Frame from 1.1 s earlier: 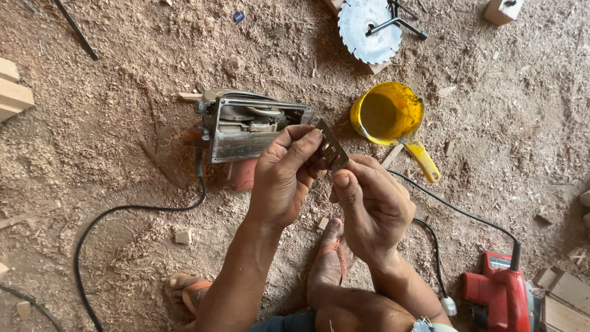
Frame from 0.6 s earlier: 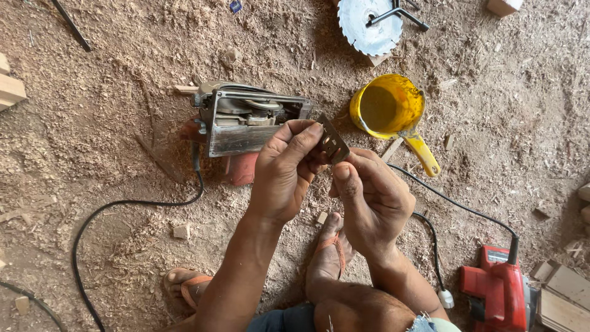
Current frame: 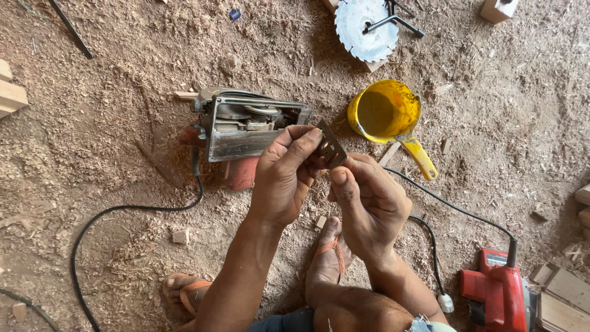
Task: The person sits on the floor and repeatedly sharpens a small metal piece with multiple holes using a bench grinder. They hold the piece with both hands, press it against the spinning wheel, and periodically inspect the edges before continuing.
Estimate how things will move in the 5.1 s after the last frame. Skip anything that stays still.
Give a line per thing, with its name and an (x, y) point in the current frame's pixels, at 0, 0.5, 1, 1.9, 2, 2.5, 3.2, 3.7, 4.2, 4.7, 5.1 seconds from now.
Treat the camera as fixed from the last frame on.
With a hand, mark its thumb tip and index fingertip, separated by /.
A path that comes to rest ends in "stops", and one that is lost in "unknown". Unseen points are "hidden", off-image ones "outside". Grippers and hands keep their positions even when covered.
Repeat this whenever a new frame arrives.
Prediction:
small metal blade with holes: (330, 146) (351, 145) (347, 145) (335, 124) (337, 125) (352, 139) (348, 153) (328, 160) (325, 162) stops
circular saw with grinding wheel: (245, 131) (245, 131) (245, 131) (245, 131) (245, 131) (249, 139) (261, 159) (267, 168) (268, 172) stops
left hand: (308, 136)/(315, 130) (328, 156)/(328, 144) (331, 157)/(330, 159) (323, 139)/(321, 144) (320, 140)/(319, 140) (182, 123)/(190, 124) (215, 157)/(205, 129) (207, 148)/(213, 136) (205, 151)/(218, 139) (213, 151)/(221, 140) (211, 157)/(219, 143)
right hand: (339, 174)/(335, 163) (374, 155)/(370, 144) (331, 171)/(364, 128) (322, 157)/(340, 120) (323, 160)/(341, 122) (339, 163)/(357, 135) (338, 177)/(347, 158) (321, 185)/(324, 169) (318, 185)/(320, 170) stops

